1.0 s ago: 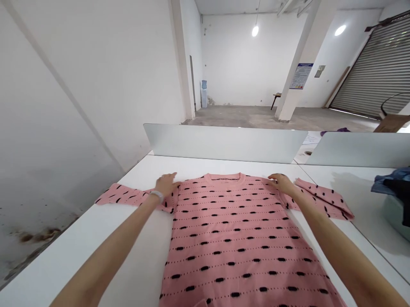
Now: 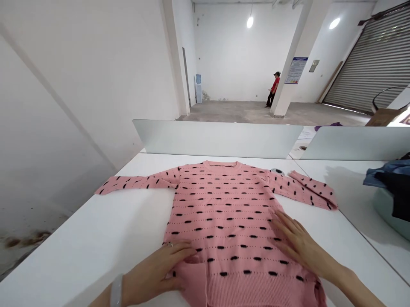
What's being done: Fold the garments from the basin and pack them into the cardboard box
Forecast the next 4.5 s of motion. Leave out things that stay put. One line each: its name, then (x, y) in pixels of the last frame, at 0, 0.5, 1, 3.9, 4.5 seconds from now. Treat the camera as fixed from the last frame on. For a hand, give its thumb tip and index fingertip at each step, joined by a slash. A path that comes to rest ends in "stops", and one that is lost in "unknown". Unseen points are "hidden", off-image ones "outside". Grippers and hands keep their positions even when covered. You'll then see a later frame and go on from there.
left hand: (184, 280)/(199, 252) outside/(189, 297) (163, 305)/(179, 300) (208, 176)/(204, 173) (187, 164)/(185, 166)
right hand: (278, 245)/(269, 222) (317, 291)/(298, 274) outside/(299, 297) (280, 178)/(277, 180) (271, 192)/(272, 174)

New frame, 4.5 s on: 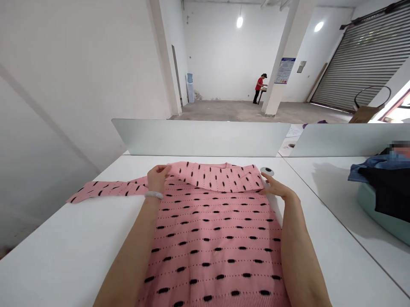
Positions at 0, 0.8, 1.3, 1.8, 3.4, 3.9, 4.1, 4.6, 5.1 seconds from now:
left hand: (172, 167)/(170, 169) (168, 183)/(171, 176) (245, 176)/(255, 172) (250, 168)/(252, 163) (110, 190)/(100, 183) (79, 179)/(80, 186) unknown
right hand: (260, 193)/(261, 174) (260, 178)/(257, 176) (255, 185)/(255, 184) (252, 181)/(254, 185) (251, 184)/(252, 185) (251, 183)/(251, 184) (251, 183)/(251, 184) (254, 178)/(254, 180) (255, 176)/(255, 176)

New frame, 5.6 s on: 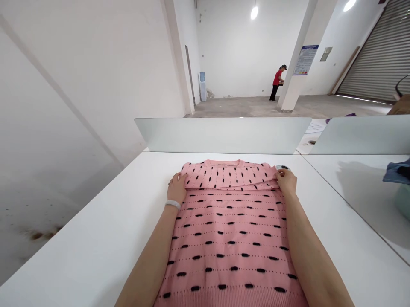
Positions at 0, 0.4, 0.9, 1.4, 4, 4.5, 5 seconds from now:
pink sweater with black dashes: (229, 219) (229, 219) (229, 219) (229, 220) (230, 199) stops
left hand: (179, 189)/(186, 175) (179, 187)/(182, 175) (195, 176)/(190, 168) (196, 178)/(191, 170) (190, 170)/(189, 172) (191, 173)/(191, 166) (172, 194)/(169, 189)
right hand: (276, 172)/(276, 172) (274, 173)/(275, 173) (264, 174)/(263, 168) (266, 175)/(267, 168) (263, 169)/(264, 171) (263, 175)/(265, 172) (286, 202)/(288, 195)

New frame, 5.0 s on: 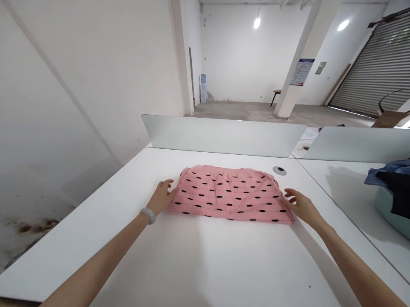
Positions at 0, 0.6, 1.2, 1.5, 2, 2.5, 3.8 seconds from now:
pink sweater with black dashes: (229, 195) (231, 193) (230, 198) (230, 198) (232, 200) stops
left hand: (179, 187)/(175, 182) (171, 194)/(172, 196) (213, 185)/(211, 178) (206, 186)/(203, 178) (190, 190)/(189, 181) (193, 190)/(192, 183) (240, 206)/(234, 191)
right hand: (282, 198)/(284, 192) (293, 209)/(295, 215) (247, 184)/(249, 175) (253, 188)/(255, 180) (283, 188)/(283, 190) (280, 192)/(282, 183) (279, 193)/(278, 193)

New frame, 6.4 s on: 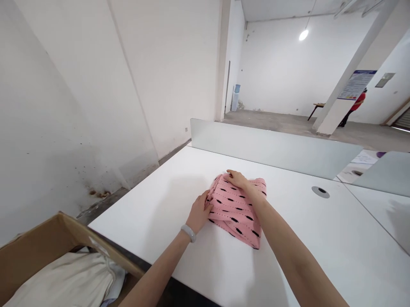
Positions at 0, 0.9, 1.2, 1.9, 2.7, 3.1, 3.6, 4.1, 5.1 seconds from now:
pink sweater with black dashes: (238, 207) (244, 214) (258, 221) (257, 220) (259, 220) (259, 220) (259, 220) (258, 219) (260, 222)
left hand: (210, 204)/(210, 191) (217, 221)/(220, 214) (232, 229)/(229, 225) (248, 217)/(248, 203) (231, 240)/(239, 246) (239, 244)/(244, 243) (239, 239)/(244, 247) (248, 246)/(256, 250) (241, 195)/(229, 184)
right hand: (226, 176)/(226, 174) (226, 182)/(225, 179) (255, 193)/(252, 185) (288, 257)/(281, 259) (285, 256)/(277, 257) (286, 259)/(281, 262) (290, 253)/(282, 252) (287, 253)/(284, 257) (274, 197)/(279, 207)

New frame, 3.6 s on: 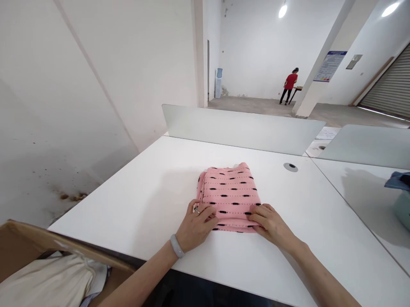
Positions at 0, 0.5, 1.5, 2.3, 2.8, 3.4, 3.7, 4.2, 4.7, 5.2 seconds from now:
pink sweater with black dashes: (229, 198) (229, 197) (234, 201) (236, 203) (233, 200) (233, 201) (234, 203) (231, 211) (118, 271) outside
left hand: (210, 218)/(214, 224) (219, 222)/(226, 225) (214, 178)/(204, 169) (217, 169)/(214, 171) (218, 198)/(217, 184) (212, 194)/(200, 188) (221, 196)/(212, 188) (212, 206)/(203, 188) outside/(54, 249) unknown
right hand: (255, 222)/(249, 223) (253, 223)/(251, 226) (245, 176)/(251, 185) (245, 168)/(247, 173) (252, 189)/(255, 184) (251, 187)/(264, 197) (250, 188)/(254, 196) (242, 194)/(244, 191) (146, 236)/(162, 216) outside

